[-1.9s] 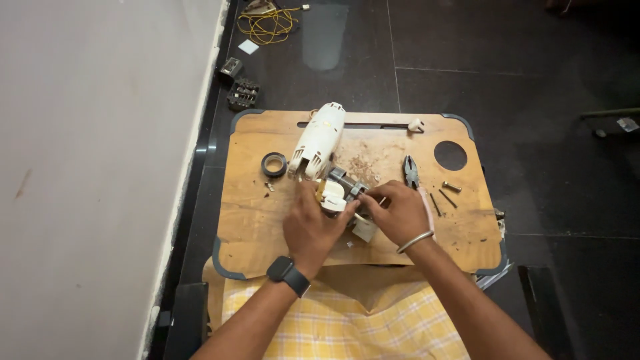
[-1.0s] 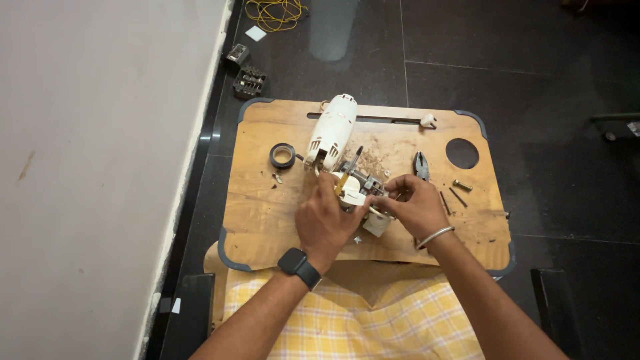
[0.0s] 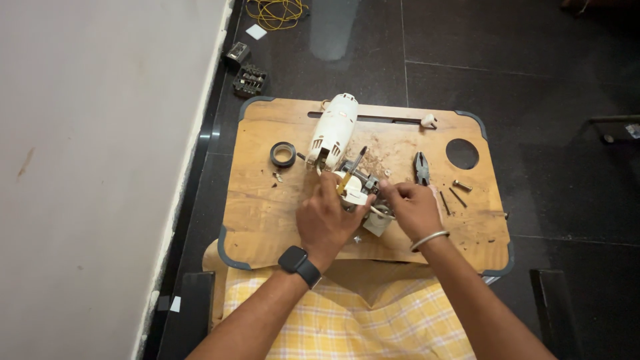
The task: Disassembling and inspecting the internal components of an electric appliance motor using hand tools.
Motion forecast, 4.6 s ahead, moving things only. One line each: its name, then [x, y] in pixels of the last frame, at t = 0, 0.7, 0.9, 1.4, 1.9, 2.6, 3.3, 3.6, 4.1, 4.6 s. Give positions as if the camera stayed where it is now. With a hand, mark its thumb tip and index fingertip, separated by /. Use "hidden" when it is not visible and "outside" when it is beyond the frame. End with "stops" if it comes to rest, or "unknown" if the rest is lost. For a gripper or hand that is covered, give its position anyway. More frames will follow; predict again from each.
long dark screw: hidden hidden hidden hidden hidden [383, 186] [383, 185] [411, 188] [451, 196] [453, 195]
left hand: [373, 196]/[336, 178] [372, 195]/[335, 179] [371, 196]/[335, 179] [373, 196]/[335, 179] [372, 196]/[334, 178] [373, 195]/[335, 178] [371, 194]/[334, 176] [370, 193]/[331, 176] [372, 194]/[332, 176] [362, 188]/[346, 166]
right hand: [383, 188]/[386, 202] [386, 189]/[384, 195] [381, 191]/[384, 194] [382, 190]/[383, 192] [383, 188]/[384, 198] [386, 190]/[386, 195] [382, 191]/[384, 194] [413, 192]/[415, 194] [446, 189]/[451, 190] [364, 215]/[383, 172]

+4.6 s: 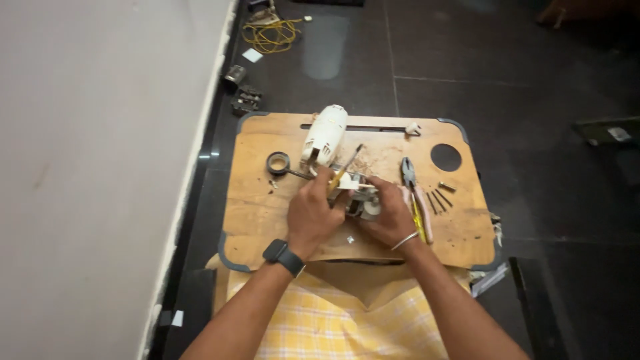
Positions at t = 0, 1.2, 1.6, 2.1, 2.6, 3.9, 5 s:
metal electric motor with white bracket: [354, 197] [344, 221] [346, 211] [348, 179] [365, 179] [370, 163] [393, 158]
long white plastic housing: [325, 135] [346, 113] [351, 110] [351, 105] [351, 105] [317, 119] [317, 119]
green-handled screwdriver with yellow shaft: [337, 178] [322, 170] [324, 181] [276, 165] [343, 155] [341, 140] [419, 153]
left hand: [347, 190]/[332, 171] [336, 185]/[321, 175] [339, 230]/[322, 179] [325, 167]/[286, 158] [372, 184]/[349, 155] [354, 154]/[339, 151] [384, 181]/[387, 140]
right hand: [354, 218]/[369, 177] [367, 209]/[365, 210] [370, 202]/[365, 212] [372, 189]/[333, 196] [356, 211]/[347, 209] [406, 173]/[376, 194] [439, 175]/[447, 175]

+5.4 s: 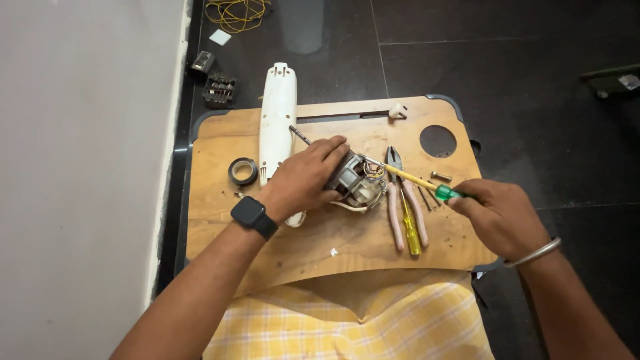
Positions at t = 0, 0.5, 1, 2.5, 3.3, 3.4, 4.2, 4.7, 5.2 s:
metal electric motor with white bracket: [350, 177] [350, 176] [349, 175] [334, 169] [334, 169] [334, 169] [334, 169] [334, 169] [326, 162]
green-handled screwdriver with yellow shaft: [422, 182] [423, 182] [420, 186] [435, 192] [425, 203] [424, 204] [428, 202] [432, 190] [419, 182]
left hand: [336, 197]/[348, 144] [334, 201]/[345, 143] [335, 200]/[346, 143] [414, 194]/[424, 175] [413, 183]/[412, 183] [409, 184]/[409, 183] [412, 187]/[411, 184] [415, 180]/[417, 178] [377, 187]/[388, 170]
right hand: [454, 199]/[455, 198] [459, 192]/[456, 196] [447, 203]/[449, 209] [432, 198]/[436, 185] [434, 206]/[437, 218] [435, 207]/[438, 220] [445, 202]/[445, 223] [451, 196]/[452, 201] [446, 213]/[457, 198]

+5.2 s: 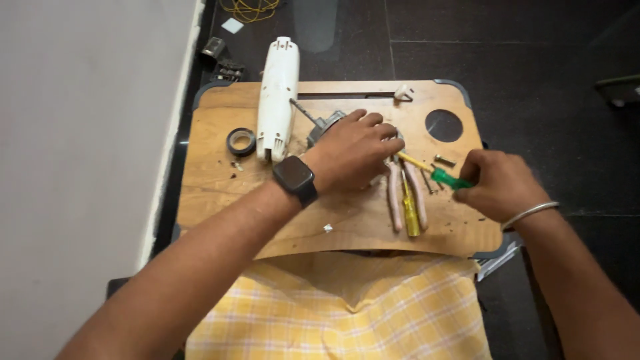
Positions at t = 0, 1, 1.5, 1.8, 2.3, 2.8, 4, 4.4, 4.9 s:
metal electric motor with white bracket: [330, 132] [337, 130] [337, 130] [337, 130] [337, 130] [347, 140] [348, 137] stops
green-handled screwdriver with yellow shaft: [426, 168] [453, 154] [446, 155] [452, 157] [443, 169] [414, 166] [416, 156] [419, 158] [414, 156]
left hand: [382, 169]/[395, 150] [429, 154]/[449, 132] [425, 148]/[440, 139] [423, 160]/[441, 142] [429, 165]/[439, 154] [330, 169]/[344, 102] [336, 166]/[347, 97] [337, 167]/[346, 97] [341, 170]/[349, 99]
right hand: [452, 202]/[464, 187] [459, 173]/[467, 160] [442, 148]/[445, 154] [454, 142]/[454, 167] [445, 156]/[446, 170] [428, 191]/[443, 191] [421, 167]/[424, 162] [420, 180]/[428, 158] [416, 169]/[419, 169]

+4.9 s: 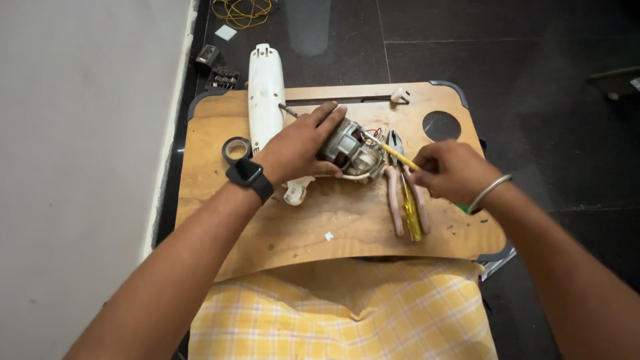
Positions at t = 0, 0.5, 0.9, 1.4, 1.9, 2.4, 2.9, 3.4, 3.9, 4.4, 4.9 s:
metal electric motor with white bracket: [347, 146] [332, 139] stops
green-handled screwdriver with yellow shaft: [410, 164] [407, 175] [417, 190] [432, 180] [428, 179] [429, 184] [429, 183] [430, 183] [431, 182] [430, 183] [435, 188]
left hand: [338, 180]/[342, 109] [374, 179]/[404, 144] [388, 169]/[389, 168] [409, 176]/[420, 168] [406, 164]/[420, 152] [408, 175]/[403, 176] [409, 174]/[404, 175] [409, 174]/[405, 175] [410, 174]/[406, 176] [410, 173]/[406, 173] [415, 178]/[417, 172]
right hand: [413, 178]/[416, 177] [399, 197]/[419, 171] [416, 185]/[426, 187] [430, 207]/[448, 187] [427, 191]/[434, 194] [422, 207]/[442, 192] [421, 206]/[444, 192] [423, 203]/[446, 191] [424, 200]/[445, 190] [425, 186]/[434, 189] [426, 206]/[441, 191]

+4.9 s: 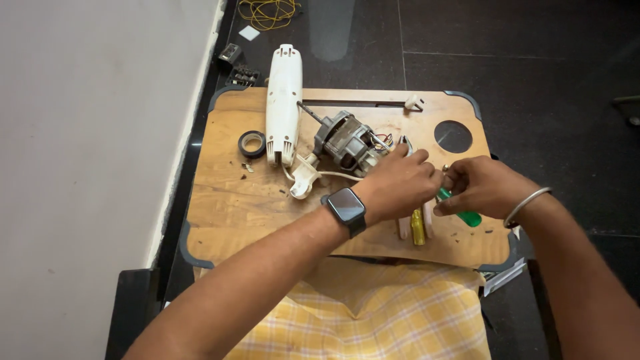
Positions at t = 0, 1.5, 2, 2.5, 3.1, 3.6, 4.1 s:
metal electric motor with white bracket: [346, 141] [363, 150] [361, 149] [363, 147] stops
green-handled screwdriver with yellow shaft: [444, 196] [436, 186] [439, 167] [408, 124] [418, 124] [413, 123] [408, 128]
left hand: [425, 185]/[428, 179] [360, 170]/[349, 127] [361, 170]/[351, 122] stops
right hand: [434, 214]/[450, 200] [438, 212]/[448, 206] [446, 181]/[446, 194] [387, 143]/[388, 145] [390, 144]/[392, 146] stops

